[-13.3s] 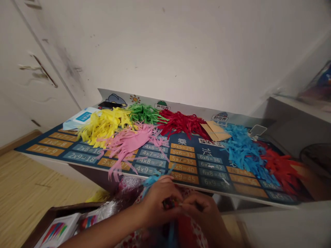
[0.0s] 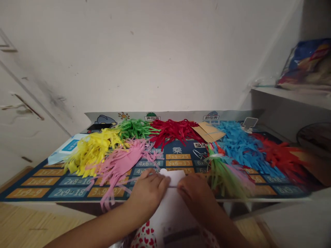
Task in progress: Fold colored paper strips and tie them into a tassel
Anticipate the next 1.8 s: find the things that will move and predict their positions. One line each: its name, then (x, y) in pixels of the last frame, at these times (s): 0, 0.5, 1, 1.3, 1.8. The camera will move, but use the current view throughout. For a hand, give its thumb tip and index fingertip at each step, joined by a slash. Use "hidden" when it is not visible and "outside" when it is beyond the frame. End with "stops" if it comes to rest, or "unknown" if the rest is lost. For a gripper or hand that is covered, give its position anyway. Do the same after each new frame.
white printed packaging sleeve: (173, 207) (175, 214) (178, 219) (153, 232) (148, 236)
left hand: (168, 187)/(172, 183) (174, 191)/(169, 198) (177, 193)/(169, 212) (155, 207)/(146, 225) (144, 229)/(140, 231)
right hand: (181, 186)/(180, 192) (175, 193)/(174, 194) (198, 212)/(191, 201) outside/(153, 233) (149, 231)/(149, 205)

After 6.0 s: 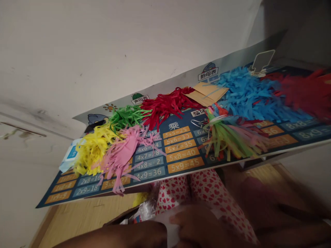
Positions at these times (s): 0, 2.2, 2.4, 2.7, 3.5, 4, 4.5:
white printed packaging sleeve: (173, 224) (161, 214) (184, 212) (177, 196) (168, 173) (170, 161) (171, 162)

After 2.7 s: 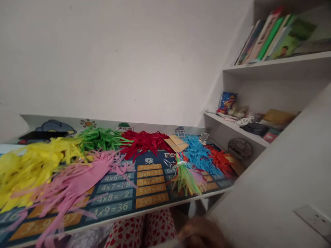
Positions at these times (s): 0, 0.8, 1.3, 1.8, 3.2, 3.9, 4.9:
white printed packaging sleeve: (154, 219) (140, 204) (140, 196) (140, 198) outside (129, 228) (157, 218)

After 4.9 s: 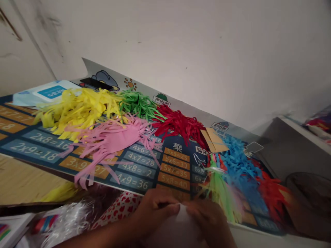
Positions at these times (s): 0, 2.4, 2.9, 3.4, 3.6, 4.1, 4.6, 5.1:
white printed packaging sleeve: (178, 229) hidden hidden hidden outside outside (111, 240) (119, 244)
tan kraft paper envelope: (215, 140) (212, 136) (211, 138) (174, 165) (173, 207) (152, 211) (146, 194) (147, 188)
right hand: (186, 207)/(179, 206) (217, 134)/(216, 133) (217, 128)/(217, 129) (191, 162)/(189, 165) (172, 198)/(167, 181) (176, 200)/(166, 176) (169, 184)/(174, 186) (164, 189)/(155, 169)

